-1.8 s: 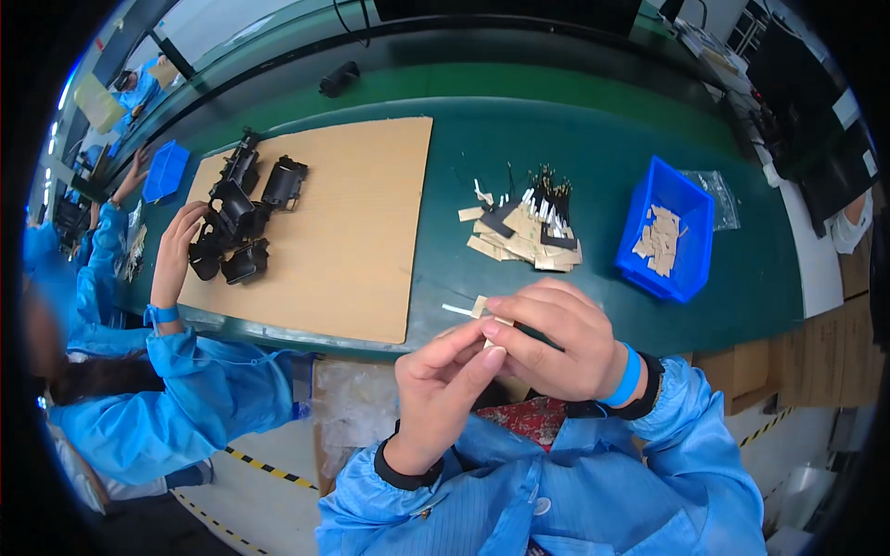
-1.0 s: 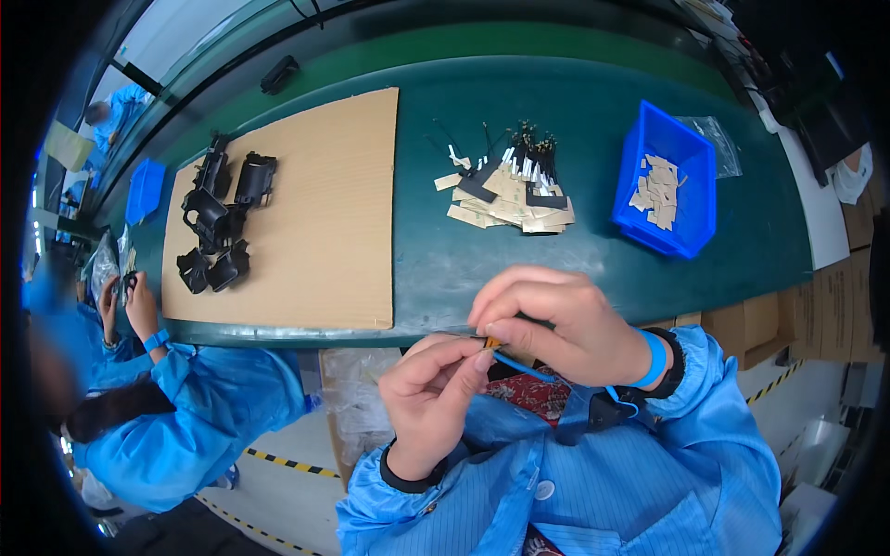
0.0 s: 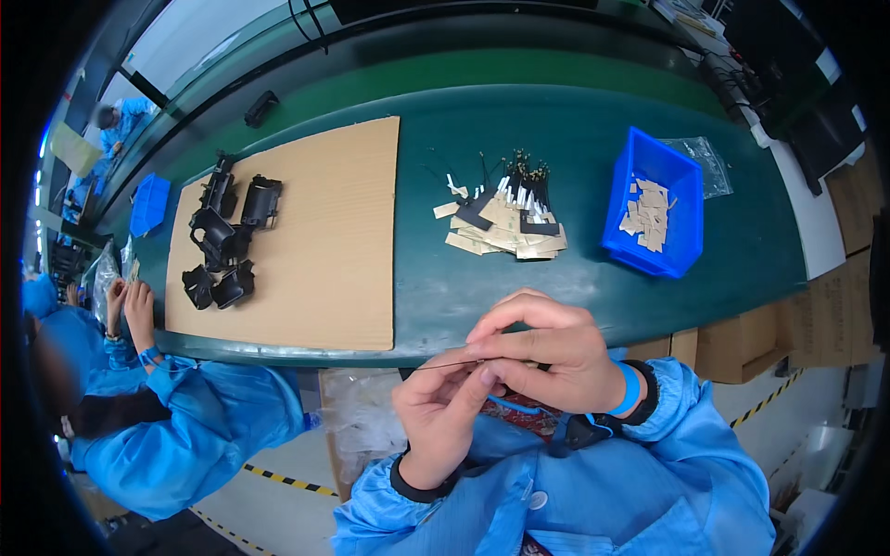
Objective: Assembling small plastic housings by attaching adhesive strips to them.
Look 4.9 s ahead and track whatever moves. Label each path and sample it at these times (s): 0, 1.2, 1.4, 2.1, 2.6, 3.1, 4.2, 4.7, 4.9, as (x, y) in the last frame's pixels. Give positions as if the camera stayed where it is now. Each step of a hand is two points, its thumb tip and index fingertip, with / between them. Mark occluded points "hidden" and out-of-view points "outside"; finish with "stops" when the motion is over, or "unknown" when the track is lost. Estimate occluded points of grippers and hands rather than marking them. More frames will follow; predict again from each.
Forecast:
black adhesive antenna strip with wire: (480, 359) (440, 372) (444, 371) (447, 295) (482, 292) (510, 326) (445, 369) stops
black plastic housing: (234, 285) (234, 285) (234, 285) (234, 285) (333, 306) (444, 329) (453, 339) stops
left hand: (488, 375)/(481, 350) (447, 389)/(437, 383) (448, 385)/(441, 381) (249, 285)/(230, 274) (304, 342)/(292, 289) (409, 373)/(403, 323) (408, 360)/(416, 343) stops
right hand: (494, 372)/(478, 348) (455, 371)/(452, 361) (453, 365)/(454, 356) (457, 291)/(463, 285) (476, 273)/(476, 275) (521, 308)/(514, 300) (463, 369)/(469, 362) stops

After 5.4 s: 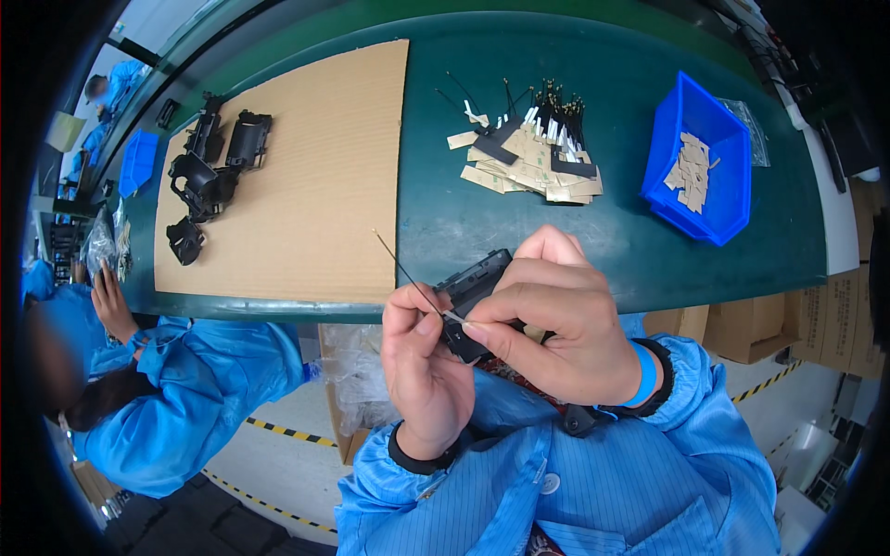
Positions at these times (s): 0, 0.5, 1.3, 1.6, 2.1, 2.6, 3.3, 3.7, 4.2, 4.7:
black plastic housing: (474, 297) (468, 300) (469, 300) (469, 298) (467, 297) (470, 299) (487, 304) (491, 307) (496, 312) (479, 327)
left hand: (420, 317)/(427, 297) (419, 318)/(425, 299) (456, 350)/(425, 299) (459, 349)/(423, 299) (469, 345)/(426, 296) (465, 349)/(420, 300) (451, 338)/(430, 296) (454, 332)/(428, 298) (459, 343)/(424, 307) (460, 344)/(421, 315)
right hand: (481, 331)/(490, 326) (483, 332)/(488, 326) (486, 329)/(489, 329) (486, 329)/(489, 330) (486, 328)/(493, 329) (496, 318)/(500, 279) (522, 284)/(496, 251) (520, 294)/(495, 260) (525, 296)/(497, 261) (516, 308)/(488, 272)

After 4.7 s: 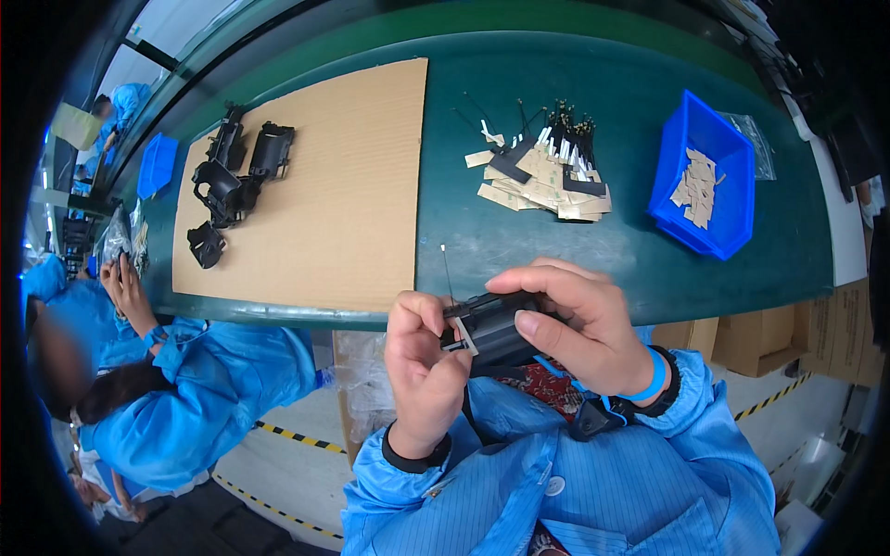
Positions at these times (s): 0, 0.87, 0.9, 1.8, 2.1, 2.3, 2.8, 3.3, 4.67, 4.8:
black adhesive antenna strip with wire: (463, 339) (434, 333) (429, 332) (420, 333) (427, 339) (434, 333) (444, 336) (478, 335) (474, 328) (480, 318)
black plastic housing: (494, 332) (456, 317) (454, 312) (436, 293) (434, 296) (446, 293) (476, 299) (509, 300) (517, 293) (532, 285)
tan backing paper piece: hidden hidden hidden (444, 348) (451, 350) (471, 342) hidden hidden hidden hidden
left hand: (475, 352)/(439, 323) (456, 365)/(397, 286) (454, 362)/(395, 287) (432, 364)/(374, 294) (452, 375)/(384, 314) (458, 377)/(384, 303) (470, 372)/(404, 293) (504, 364)/(429, 295) (513, 368)/(443, 300) (519, 362)/(450, 285)
right hand: (528, 318)/(502, 285) (510, 281)/(489, 242) (510, 291)/(495, 249) (475, 357)/(475, 334) (472, 354)/(482, 337) (504, 328)/(517, 317) (727, 186)/(736, 173) (531, 347)/(553, 321) (541, 283)/(564, 243) (533, 313)/(565, 204)

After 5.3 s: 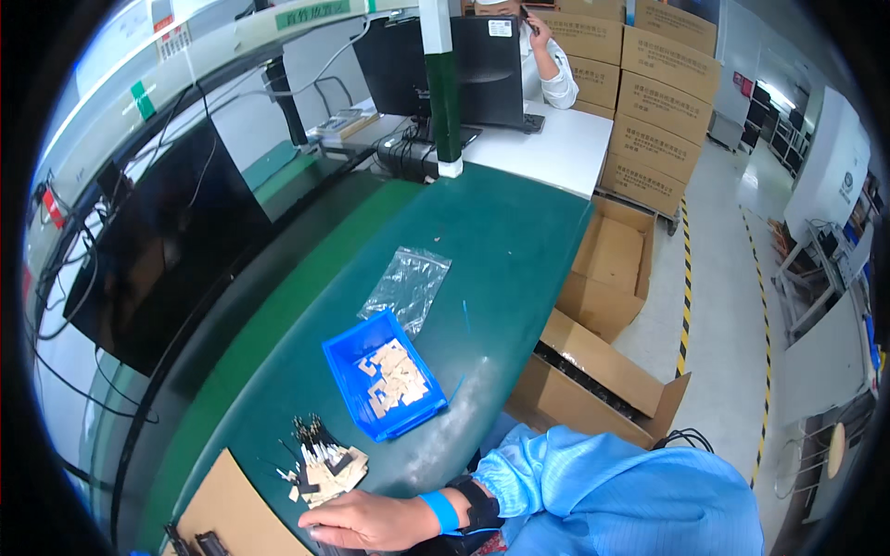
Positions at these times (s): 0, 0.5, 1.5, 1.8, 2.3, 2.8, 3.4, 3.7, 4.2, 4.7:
black plastic housing: (338, 549) outside (179, 436) (182, 456) (174, 463) (166, 453) (161, 543) stops
black adhesive antenna strip with wire: hidden hidden (299, 489) (301, 485) (301, 486) (304, 486) (287, 486) (300, 521) (308, 530) outside
black adhesive antenna strip with wire: hidden hidden hidden hidden hidden hidden hidden (323, 502) (321, 470) (317, 495)
left hand: outside/(311, 553) outside/(291, 546) (175, 438)/(165, 445) (156, 451)/(141, 458) (191, 466)/(177, 460) (187, 453)/(164, 442) (265, 534)/(261, 517) (332, 536)/(321, 515) (331, 530)/(337, 516) outside
right hand: (328, 552)/(311, 531) outside/(279, 529) (336, 495)/(317, 481) (329, 481)/(326, 478) (327, 485)/(327, 481) (328, 481)/(323, 480) (307, 477)/(300, 474) (321, 519)/(308, 513) (319, 480)/(307, 475) (338, 511)/(324, 504)

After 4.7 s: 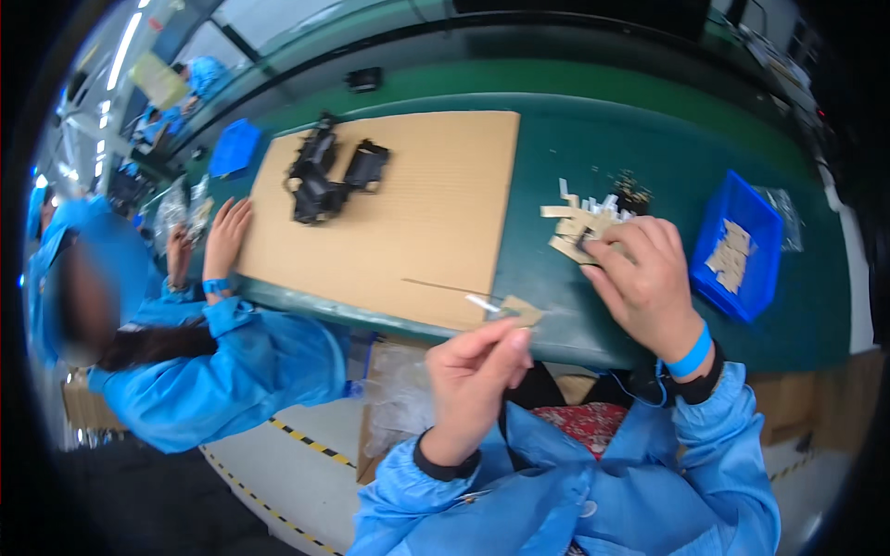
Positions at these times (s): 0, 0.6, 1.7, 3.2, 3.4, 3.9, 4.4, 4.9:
black adhesive antenna strip with wire: (517, 311) (541, 347) (597, 347) (539, 362) (538, 360) (565, 304) (563, 278) (596, 268)
black plastic housing: (311, 190) (311, 190) (311, 190) (311, 190) (311, 190) (311, 190) (308, 184) (403, 238)
left hand: (520, 337)/(526, 318) (551, 372)/(559, 351) (588, 372)/(603, 354) (543, 376)/(536, 362) (542, 374)/(532, 364) (465, 302)/(450, 257) (344, 197)/(335, 196) (348, 248)/(361, 231)
right hand: (598, 278)/(604, 260) (568, 360)/(565, 345) (616, 369)/(607, 341) (558, 362)/(556, 351) (558, 356)/(558, 346) (577, 308)/(587, 299) (576, 277)/(583, 274) (599, 259)/(596, 258)

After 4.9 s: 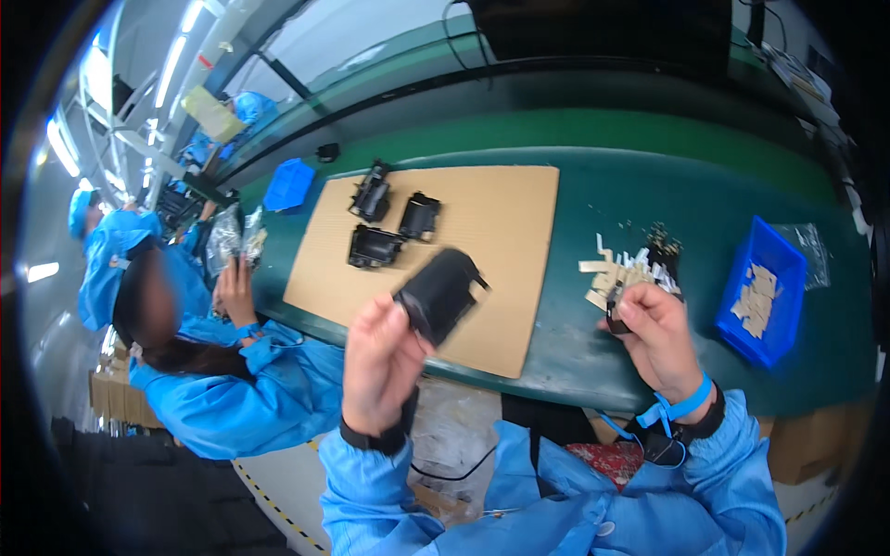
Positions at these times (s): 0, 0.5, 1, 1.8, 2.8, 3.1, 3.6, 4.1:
black adhesive antenna strip with wire: (616, 318) (648, 374) (659, 361) (644, 374) (580, 398) (581, 398) (575, 398) (573, 399)
black plastic housing: (441, 295) (586, 394) (591, 402) (606, 393) (596, 373) stops
left hand: (393, 301)/(405, 286) (526, 409)/(551, 377) (566, 428)/(529, 341) (596, 435)/(558, 360) (585, 425)/(561, 353) (581, 427)/(561, 357) (576, 429)/(558, 361) (576, 427)/(555, 365)
right hand: (618, 310)/(616, 309) (662, 347)/(653, 359) (662, 350)/(652, 346) (654, 357)/(651, 361) (599, 400)/(604, 397) (598, 401)/(600, 398) stops

